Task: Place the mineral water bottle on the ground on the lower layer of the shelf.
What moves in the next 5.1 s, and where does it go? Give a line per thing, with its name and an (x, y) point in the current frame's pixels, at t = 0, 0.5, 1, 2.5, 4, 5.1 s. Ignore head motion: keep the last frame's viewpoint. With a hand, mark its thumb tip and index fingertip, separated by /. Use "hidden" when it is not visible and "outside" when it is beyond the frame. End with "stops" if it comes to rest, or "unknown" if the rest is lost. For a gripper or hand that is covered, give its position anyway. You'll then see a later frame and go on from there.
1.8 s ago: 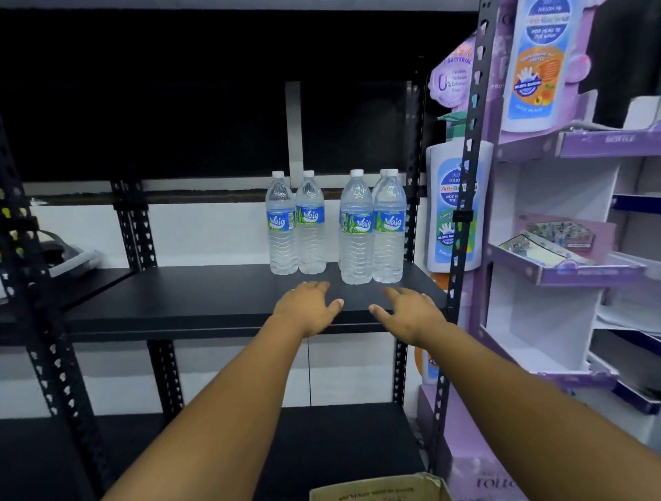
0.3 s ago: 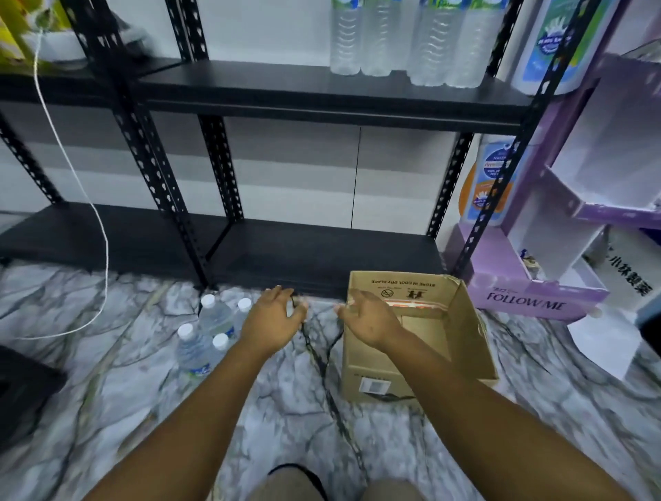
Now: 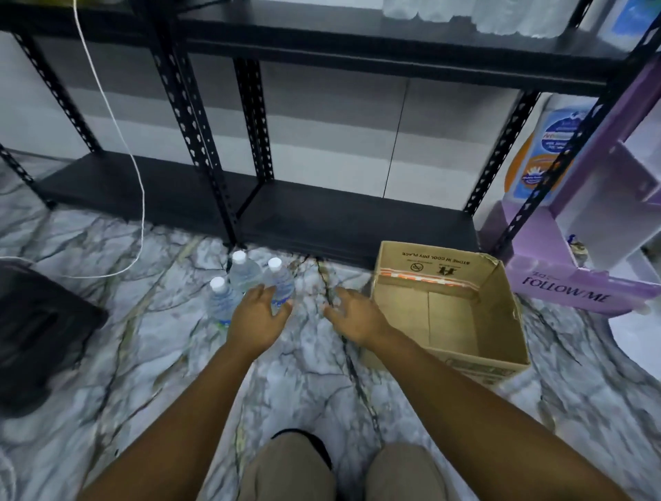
clear water bottle with blue label: (224, 308) (224, 308) (224, 307) (236, 324) (228, 326) (233, 337)
clear water bottle with blue label: (249, 310) (249, 310) (246, 309) (261, 316) (251, 313) (272, 326)
left hand: (289, 300)/(271, 287) (235, 323)/(220, 317) (229, 309)/(214, 288) (245, 321)/(230, 299) (241, 323)/(218, 296) (247, 324)/(234, 299)
right hand: (323, 306)/(334, 291) (255, 327)/(265, 312) (243, 318)/(254, 295) (259, 328)/(274, 299) (245, 324)/(262, 297) (262, 329)/(282, 300)

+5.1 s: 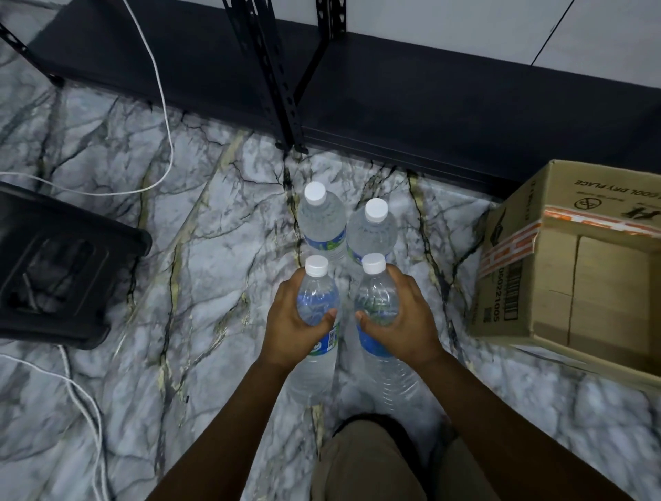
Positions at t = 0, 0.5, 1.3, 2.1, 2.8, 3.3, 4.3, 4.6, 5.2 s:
clear water bottle with blue label: (315, 329) (354, 318) (567, 243) hidden hidden hidden hidden hidden hidden
clear water bottle with blue label: (381, 331) (453, 323) outside hidden hidden hidden hidden hidden hidden
left hand: (335, 310)/(312, 267) (382, 284)/(342, 225) (646, 169)/(572, 49) unknown
right hand: (356, 313)/(383, 265) (416, 287)/(450, 224) outside unknown

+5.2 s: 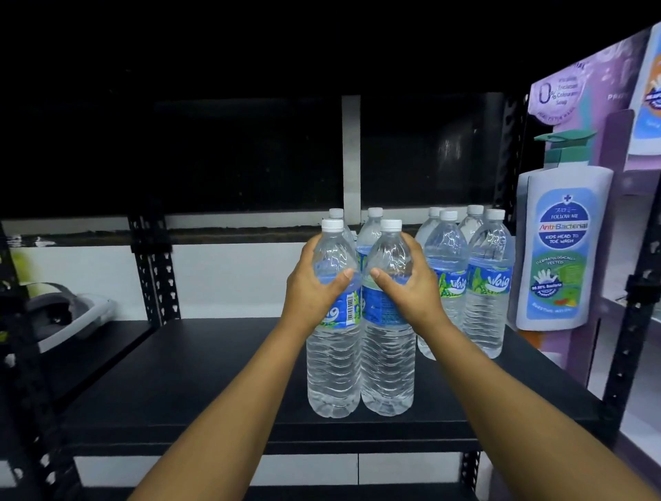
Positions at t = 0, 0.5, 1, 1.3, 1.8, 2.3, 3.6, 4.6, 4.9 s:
clear water bottle with blue label: (334, 319) (333, 320) (333, 319) (333, 317) (335, 301) (340, 288) stops
clear water bottle with blue label: (389, 318) (389, 319) (391, 318) (390, 316) (385, 300) (385, 287) stops
left hand: (350, 270)/(326, 235) (356, 273)/(330, 232) (349, 380)/(309, 327) (346, 384)/(309, 334) (343, 357)/(315, 316) (349, 340)/(321, 306) (347, 328)/(316, 299) stops
right hand: (370, 269)/(397, 232) (371, 285)/(405, 245) (381, 372)/(416, 318) (380, 384)/(417, 334) (375, 360)/(403, 320) (376, 340)/(398, 309) (368, 321)/(405, 290) (371, 325)/(403, 291) (366, 326)/(401, 290)

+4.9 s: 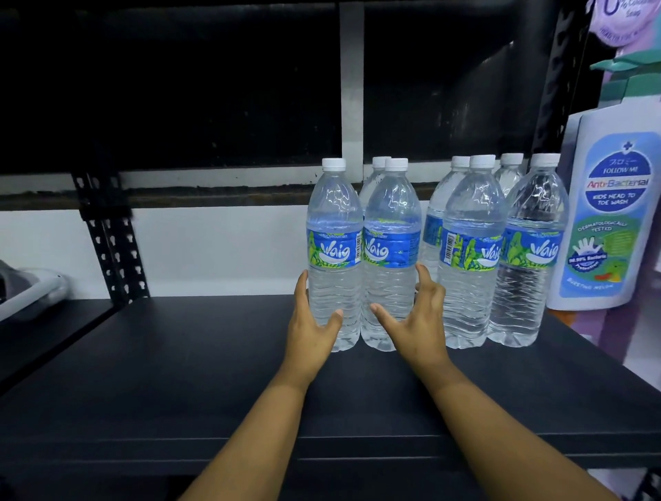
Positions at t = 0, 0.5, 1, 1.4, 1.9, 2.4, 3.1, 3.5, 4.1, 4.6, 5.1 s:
left hand: (340, 312)/(311, 270) (344, 310)/(309, 271) (347, 311)/(309, 271) (342, 311)/(312, 272) (342, 317)/(309, 272) (340, 338)/(323, 295) (353, 375)/(336, 345) (365, 436)/(340, 391) outside outside outside
right hand: (370, 308)/(415, 262) (376, 307)/(416, 262) (376, 306)/(415, 261) (376, 306)/(416, 260) (378, 309)/(418, 262) (385, 337)/(411, 292) (392, 375)/(407, 354) (416, 440)/(432, 410) outside outside outside

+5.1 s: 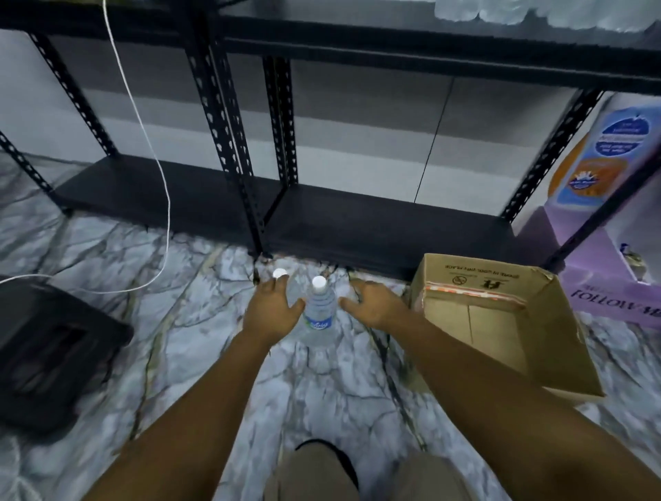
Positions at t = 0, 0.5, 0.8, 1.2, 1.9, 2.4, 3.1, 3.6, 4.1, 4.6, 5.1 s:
clear water bottle with blue label: (285, 287) (286, 292) (286, 291) (291, 293) (290, 301) (290, 303) (294, 302) (299, 306) (304, 325) (306, 295) (322, 245)
clear water bottle with blue label: (319, 312) (316, 299) (315, 299) (322, 298) (319, 302) (320, 302) (324, 303) (330, 322) (342, 321) (351, 292) (371, 249)
left hand: (303, 299)/(284, 278) (286, 297)/(276, 275) (297, 293)/(281, 274) (302, 293)/(287, 274) (301, 302)/(279, 276) (298, 299)/(285, 273) (304, 300)/(286, 274) (311, 299)/(292, 270) (318, 309)/(307, 279) (317, 279)/(307, 244) (336, 229)/(322, 189)
right hand: (339, 298)/(353, 281) (313, 306)/(321, 282) (301, 308)/(319, 282) (314, 297)/(325, 273) (305, 301)/(323, 274) (311, 298)/(323, 273) (313, 302)/(329, 272) (320, 306)/(333, 280) (331, 305)/(346, 278) (337, 270)/(355, 248) (358, 236)/(376, 201)

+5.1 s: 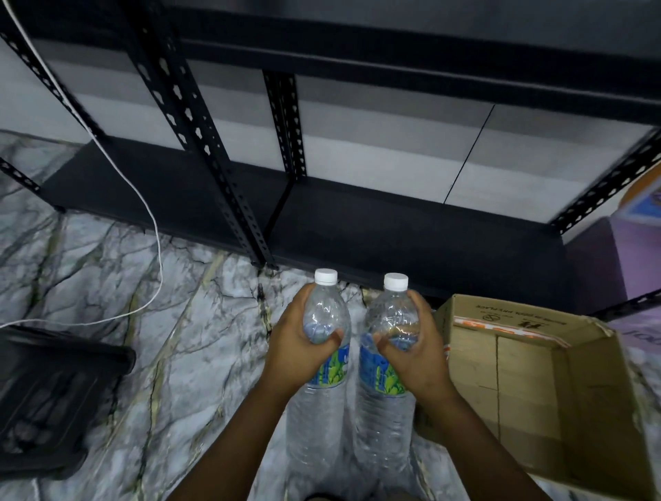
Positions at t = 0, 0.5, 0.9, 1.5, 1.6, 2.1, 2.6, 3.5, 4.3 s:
clear water bottle with blue label: (321, 370) (367, 329) (425, 285) (410, 37) outside outside outside outside outside
clear water bottle with blue label: (387, 370) (454, 342) (548, 294) (643, 10) outside outside outside outside outside
left hand: (342, 333)/(323, 283) (387, 285)/(375, 227) (453, 228)/(450, 145) outside outside unknown
right hand: (371, 336)/(397, 295) (431, 293)/(475, 239) (516, 232)/(607, 153) outside unknown

